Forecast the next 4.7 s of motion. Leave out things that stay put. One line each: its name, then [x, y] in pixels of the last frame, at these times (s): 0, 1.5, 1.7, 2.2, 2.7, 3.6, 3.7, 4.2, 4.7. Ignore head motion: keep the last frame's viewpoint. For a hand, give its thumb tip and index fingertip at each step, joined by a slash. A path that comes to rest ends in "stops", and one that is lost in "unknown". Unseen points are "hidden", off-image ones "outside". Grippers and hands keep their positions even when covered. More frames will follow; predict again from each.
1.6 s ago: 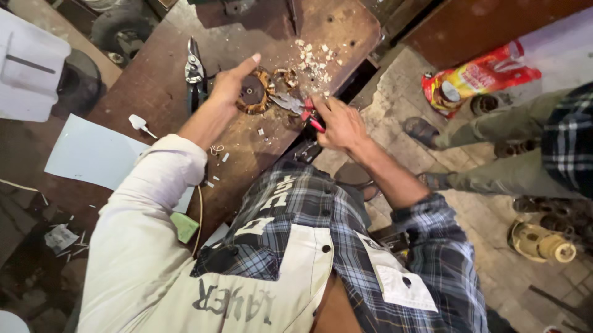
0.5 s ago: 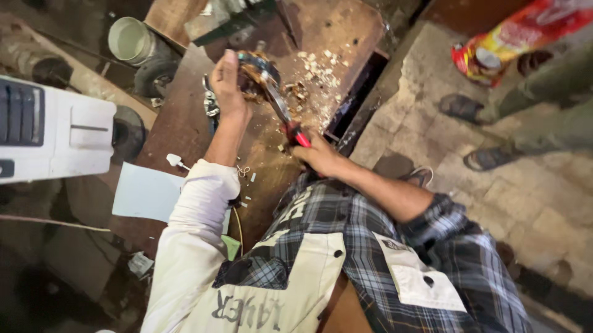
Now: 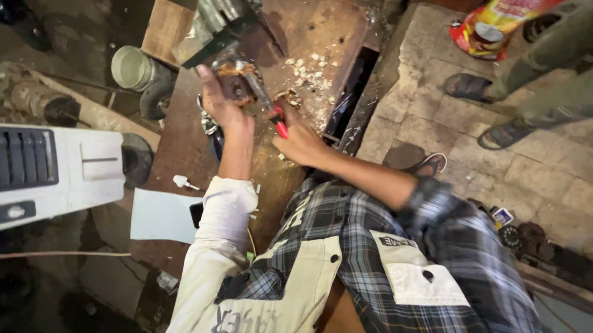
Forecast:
round motor stator with copper windings: [237, 81] [249, 93] [251, 104] [266, 111] [263, 105] [256, 110] [255, 109] [256, 120] [254, 115]
red-handled pliers: [273, 111] [308, 124] [305, 124] [312, 100] [309, 121] [306, 134] [305, 135] [310, 128] [305, 131]
left hand: [202, 70]/[222, 63] [270, 90]/[245, 88] [242, 75]/[247, 80] [250, 85]/[259, 93] [264, 83]/[252, 109] [266, 90]/[237, 102] [272, 99]/[247, 101] [254, 92]/[259, 103] [238, 90]/[239, 114]
right hand: [281, 132]/[281, 96] [323, 147]/[320, 129] [326, 146]/[317, 132] [318, 125]/[317, 107] [319, 144]/[325, 103] [318, 153]/[303, 144] [317, 156]/[312, 158] [321, 138]/[313, 119] [306, 150]/[305, 149]

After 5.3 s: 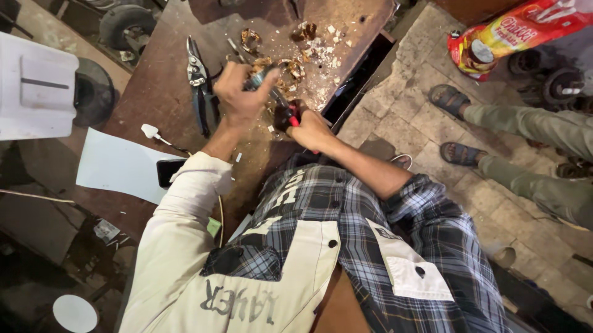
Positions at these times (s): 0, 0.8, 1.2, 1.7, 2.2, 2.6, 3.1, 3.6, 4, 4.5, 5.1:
round motor stator with copper windings: [260, 79] [239, 47] [252, 50] [260, 53] [248, 94] [252, 102] [252, 102] [247, 94] [253, 100] [253, 98] [260, 95]
red-handled pliers: [287, 109] [282, 115] [284, 106] [291, 98] [301, 92] [292, 87] [305, 101] [303, 108] [300, 105] [301, 109] [296, 116]
left hand: [275, 72]/[253, 73] [207, 18]/[231, 20] [214, 22]/[245, 21] [247, 23]/[246, 35] [231, 90]/[235, 93] [244, 89]/[231, 69] [266, 62]/[259, 48] [242, 88]/[242, 85] [256, 86]/[254, 82] [264, 88]/[259, 85] [264, 97]/[262, 80]
right hand: [291, 129]/[294, 105] [289, 140]/[265, 120] [291, 129]/[264, 111] [299, 117]/[301, 91] [292, 105]/[287, 104] [292, 97]/[283, 101] [305, 121]/[291, 103] [317, 140]/[312, 129] [326, 130]/[311, 105] [325, 122]/[311, 104] [314, 137]/[310, 112]

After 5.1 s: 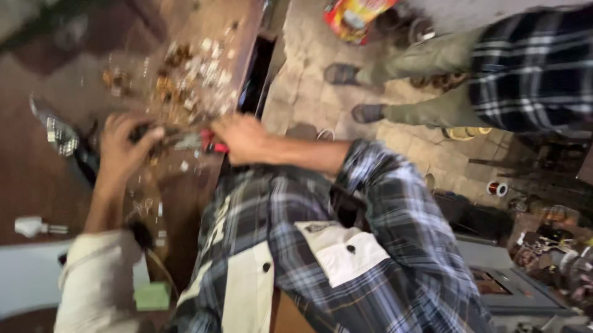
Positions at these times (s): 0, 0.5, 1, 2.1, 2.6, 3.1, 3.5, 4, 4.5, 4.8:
round motor stator with copper windings: [150, 139] [126, 126] [121, 100] [105, 78] [100, 76] [108, 90] [105, 98] [102, 90] [113, 99] [89, 91]
red-handled pliers: [204, 141] [196, 145] [196, 147] [189, 150] [191, 147] [201, 132] [195, 144] [202, 123] [192, 115] [181, 135]
left hand: [160, 136]/[150, 120] [93, 100]/[103, 111] [107, 85]/[112, 81] [60, 44]/[80, 35] [90, 61]/[96, 54] [109, 68]/[105, 83] [121, 82]/[109, 89] [112, 54]/[111, 82] [76, 70]/[100, 88] [68, 63]/[80, 78]
right hand: [232, 152]/[216, 130] [220, 167]/[202, 142] [224, 179]/[193, 157] [231, 177]/[180, 161] [227, 170]/[178, 165] [217, 159]/[200, 146] [226, 167]/[201, 165] [220, 142]/[210, 116] [221, 126]/[199, 94] [195, 167]/[184, 143]

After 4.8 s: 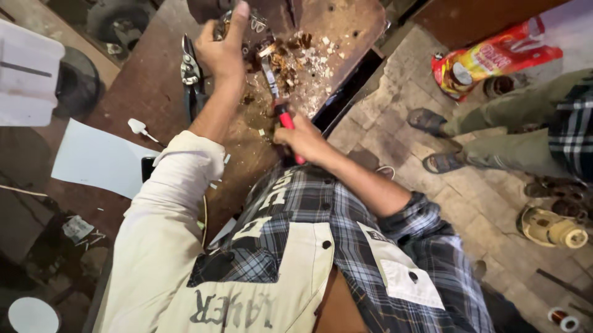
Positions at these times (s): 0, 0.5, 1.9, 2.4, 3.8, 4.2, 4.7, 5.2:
round motor stator with copper windings: [245, 37] [263, 52] [235, 63] [237, 65] [249, 51] [251, 47] [245, 69] [242, 55]
red-handled pliers: [280, 106] [286, 111] [307, 95] [280, 114] [271, 113] [291, 105] [299, 94] [283, 101]
left hand: [238, 9]/[234, 25] [245, 9]/[260, 20] [217, 37]/[219, 47] [237, 40]/[227, 60] [215, 24]/[242, 28] [252, 33]/[243, 48] [232, 37]/[226, 66] [243, 33]/[227, 52]
right hand: [278, 138]/[276, 114] [288, 138]/[302, 92] [293, 116]/[293, 108] [288, 142]/[284, 124] [287, 142]/[255, 119] [295, 135]/[289, 119] [294, 109]/[300, 89] [285, 124]/[299, 97]

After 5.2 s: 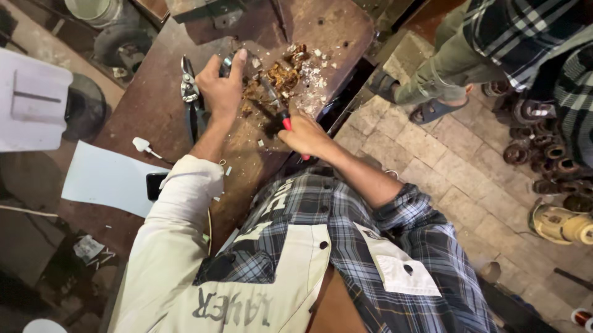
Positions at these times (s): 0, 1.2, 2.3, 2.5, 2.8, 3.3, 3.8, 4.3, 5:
round motor stator with copper windings: [241, 72] [220, 66] [223, 55] [231, 58] [229, 68] [209, 79] [222, 68] [225, 89] [225, 62]
red-handled pliers: [283, 113] [299, 122] [265, 121] [272, 127] [271, 144] [259, 148] [271, 134] [267, 138] [266, 108]
left hand: [241, 52]/[227, 70] [190, 43]/[210, 49] [187, 24]/[207, 33] [196, 32]/[203, 43] [198, 35]/[208, 29] [207, 74]/[202, 64] [224, 61]/[219, 57] [233, 59]/[222, 55] [204, 34]/[210, 42]
right hand: [286, 135]/[299, 108] [305, 146]/[305, 113] [302, 161]/[263, 142] [303, 159]/[276, 143] [286, 157]/[256, 148] [273, 163]/[248, 165] [278, 157]/[269, 158] [271, 154]/[265, 131] [268, 130]/[265, 110]

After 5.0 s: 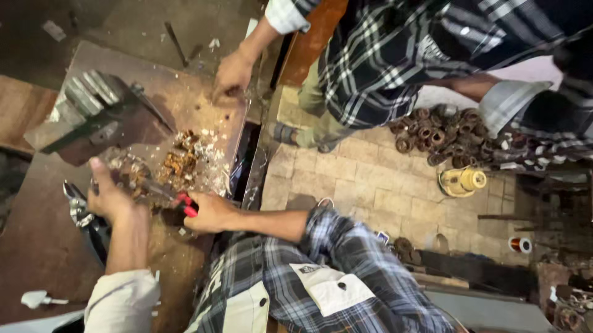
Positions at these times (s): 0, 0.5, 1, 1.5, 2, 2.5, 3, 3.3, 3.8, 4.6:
round motor stator with copper windings: [125, 176] [130, 187] [148, 194] [139, 198] [139, 194] [139, 194] [121, 193] [125, 188] [157, 183] [137, 183]
red-handled pliers: [181, 200] [183, 196] [192, 197] [204, 188] [202, 204] [197, 199] [212, 202] [208, 206] [208, 203] [209, 214]
left hand: [94, 161]/[104, 164] [93, 175]/[111, 172] [113, 186]/[139, 177] [106, 193]/[118, 201] [109, 181]/[112, 195] [111, 179]/[122, 192] [114, 179]/[116, 200] [123, 171]/[117, 187] [170, 171]/[145, 189] [102, 172]/[123, 172]
right hand: [189, 219]/[181, 202] [197, 207]/[189, 189] [196, 192]/[193, 183] [203, 208]/[203, 210] [211, 224]/[205, 224] [199, 215]/[189, 199] [219, 219]/[220, 215] [216, 223]/[218, 214] [213, 216]/[229, 210] [220, 231]/[198, 226]

